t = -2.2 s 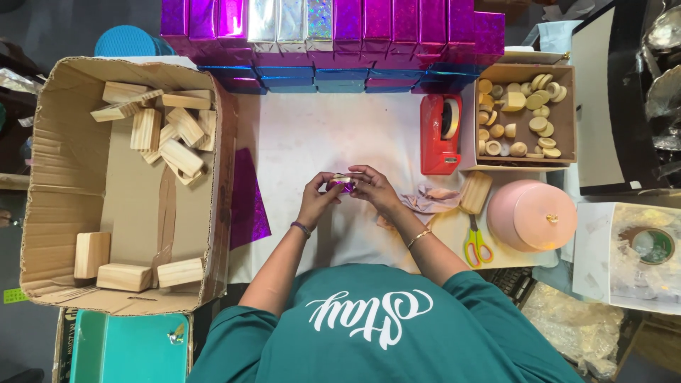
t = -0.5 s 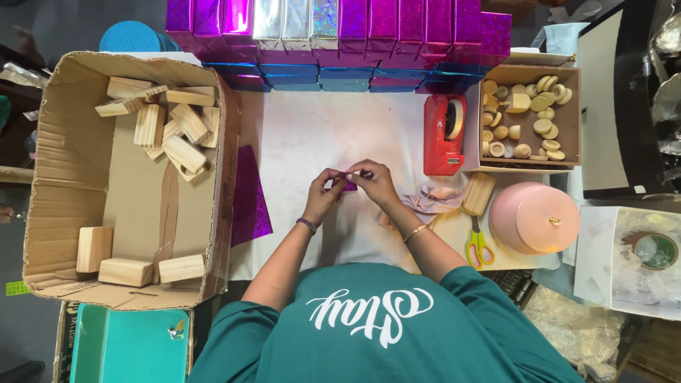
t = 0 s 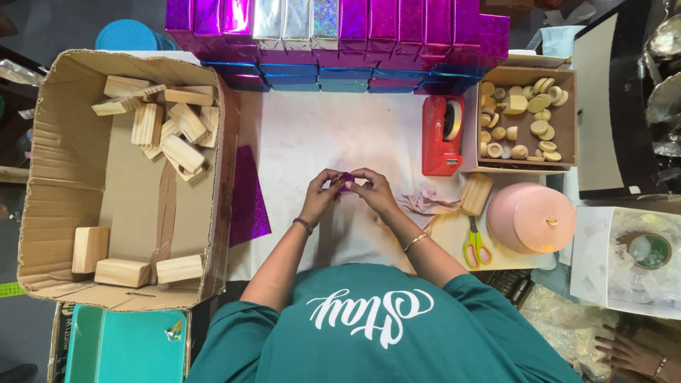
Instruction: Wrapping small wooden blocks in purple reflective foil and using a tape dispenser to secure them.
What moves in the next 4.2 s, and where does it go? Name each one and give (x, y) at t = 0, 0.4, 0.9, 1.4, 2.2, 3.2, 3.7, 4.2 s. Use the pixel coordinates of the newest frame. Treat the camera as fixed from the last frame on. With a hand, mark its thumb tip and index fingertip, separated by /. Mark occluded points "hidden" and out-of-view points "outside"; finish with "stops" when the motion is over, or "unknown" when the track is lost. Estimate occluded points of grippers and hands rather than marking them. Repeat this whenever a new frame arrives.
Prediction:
block wrapped in purple foil: (344, 183) (342, 184) (342, 183) (342, 184) (344, 186) (346, 183) (345, 183) (327, 169)
left hand: (342, 180)/(343, 179) (317, 177)/(328, 168) (333, 185)/(335, 176) (341, 185)/(340, 179) (341, 188)/(343, 181) (344, 188)/(345, 177) (342, 184)/(344, 177) (323, 170)/(323, 162)
right hand: (348, 185)/(349, 176) (348, 183)/(350, 178) (347, 184)/(349, 179) (350, 183)/(348, 177) (350, 198)/(350, 187) (356, 193)/(352, 187) (357, 191)/(350, 184) (456, 160)/(458, 159)

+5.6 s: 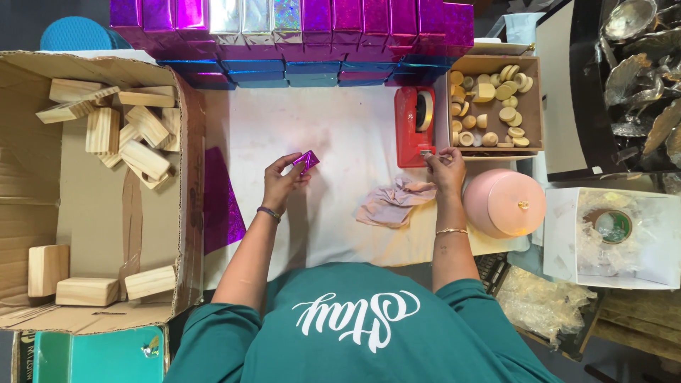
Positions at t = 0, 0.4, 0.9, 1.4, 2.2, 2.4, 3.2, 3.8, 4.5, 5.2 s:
block wrapped in purple foil: (305, 162) (305, 162) (314, 170) (322, 176) (323, 177) (322, 176) (324, 177) (324, 177) (314, 168) (315, 168)
left hand: (301, 164)/(302, 156) (300, 163)/(301, 156) (312, 171)/(309, 162) (320, 180)/(316, 169) (321, 180)/(317, 168) (321, 180)/(317, 168) (322, 181)/(318, 169) (322, 182)/(319, 169) (310, 172)/(310, 164) (312, 172)/(311, 163)
right hand: (427, 154)/(441, 151) (428, 155)/(440, 155) (397, 174)/(398, 164) (333, 185)/(347, 175) (337, 190)/(338, 181) (338, 190)/(338, 182) (333, 188)/(344, 166) (331, 185)/(345, 172) (321, 171)/(329, 175) (328, 177)/(336, 174)

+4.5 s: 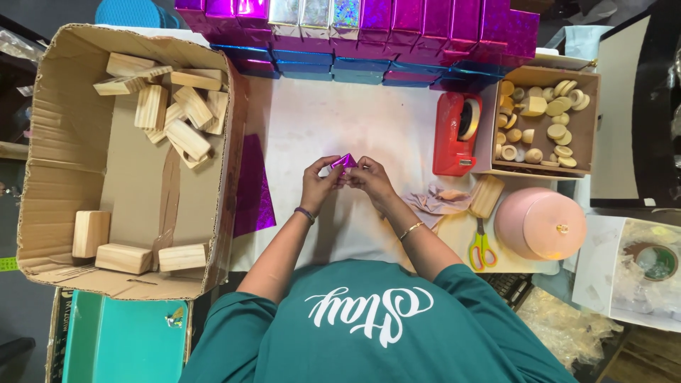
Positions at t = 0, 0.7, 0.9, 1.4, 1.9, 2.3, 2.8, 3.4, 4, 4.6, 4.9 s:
block wrapped in purple foil: (344, 164) (345, 163) (343, 164) (358, 175) (361, 171) (348, 159) (349, 182) (306, 125) (544, 17) (522, 4) (521, 9)
left hand: (340, 167)/(340, 159) (342, 168)/(342, 158) (349, 176)/(331, 148) (349, 171)/(348, 173) (340, 161)/(341, 144) (320, 148)/(332, 137) (337, 162)/(351, 156) (309, 137)/(294, 129) (323, 150)/(320, 136) (314, 150)/(316, 143) (306, 155)/(309, 149)
right hand: (351, 167)/(358, 172) (355, 174)/(364, 172) (366, 181)/(373, 177) (371, 191)/(359, 172) (390, 168)/(366, 163) (365, 166)/(362, 154) (376, 159)/(366, 147) (347, 163)/(353, 128) (552, 38)/(559, 22) (533, 16)/(537, 14) outside/(560, 5)

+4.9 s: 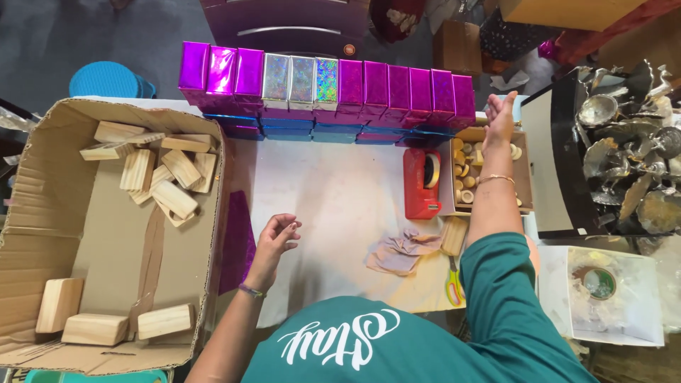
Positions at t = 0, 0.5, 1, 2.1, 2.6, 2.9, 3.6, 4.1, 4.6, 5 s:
pale pink cloth: (402, 252) (402, 252) (402, 257) (303, 259) (290, 259) (300, 254) (308, 251) (323, 251) (316, 253) (308, 261)
wooden block with swivel lid: (173, 199) (173, 199) (173, 199) (277, 258) (295, 253) (316, 261) (299, 244) (308, 253) (304, 256) (298, 248)
left hand: (294, 226)/(295, 220) (283, 239)/(286, 235) (191, 228)/(185, 226) (270, 258)/(262, 231) (282, 225)/(303, 217) (304, 236)/(314, 223) (307, 244)/(300, 221) (313, 251)/(304, 231) (310, 236)/(318, 232) (287, 227)/(301, 221)
right hand: (512, 95)/(488, 96) (496, 96)/(489, 89) (386, 257)/(393, 233) (319, 252)/(310, 232) (308, 264)/(300, 232) (316, 246)/(306, 227) (319, 249)/(310, 233) (321, 247)/(311, 247) (317, 256)/(320, 254) (323, 259)/(321, 255)

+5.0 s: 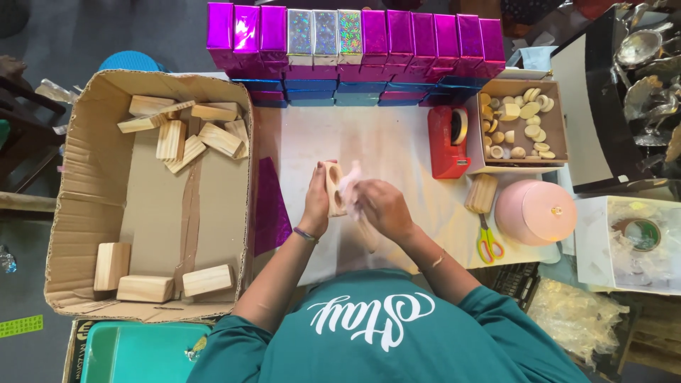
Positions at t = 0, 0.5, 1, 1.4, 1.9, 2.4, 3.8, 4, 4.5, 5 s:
pale pink cloth: (350, 185) (360, 210) (384, 203) (394, 194) (395, 205) (400, 206) (345, 221) (346, 218) (353, 202) (355, 178)
wooden block with swivel lid: (334, 188) (353, 189) (375, 189) (382, 181) (383, 193) (388, 194) (334, 202) (335, 195) (341, 205) (338, 186)
left hand: (323, 166)/(336, 162) (355, 182)/(347, 165) (363, 204)/(357, 177) (321, 319)/(319, 305) (300, 319)/(300, 313) (311, 328)/(306, 334) (340, 201)/(329, 187) (337, 195)/(330, 178) (339, 194)/(350, 185) (333, 172)/(347, 160)
right hand: (361, 191)/(358, 189) (353, 208)/(341, 210) (361, 212)/(358, 191) (373, 192)/(379, 178) (374, 201)/(380, 192) (379, 205)/(385, 193) (344, 220)/(344, 221) (349, 206)/(343, 220) (360, 215)/(350, 202) (370, 187)/(362, 176)

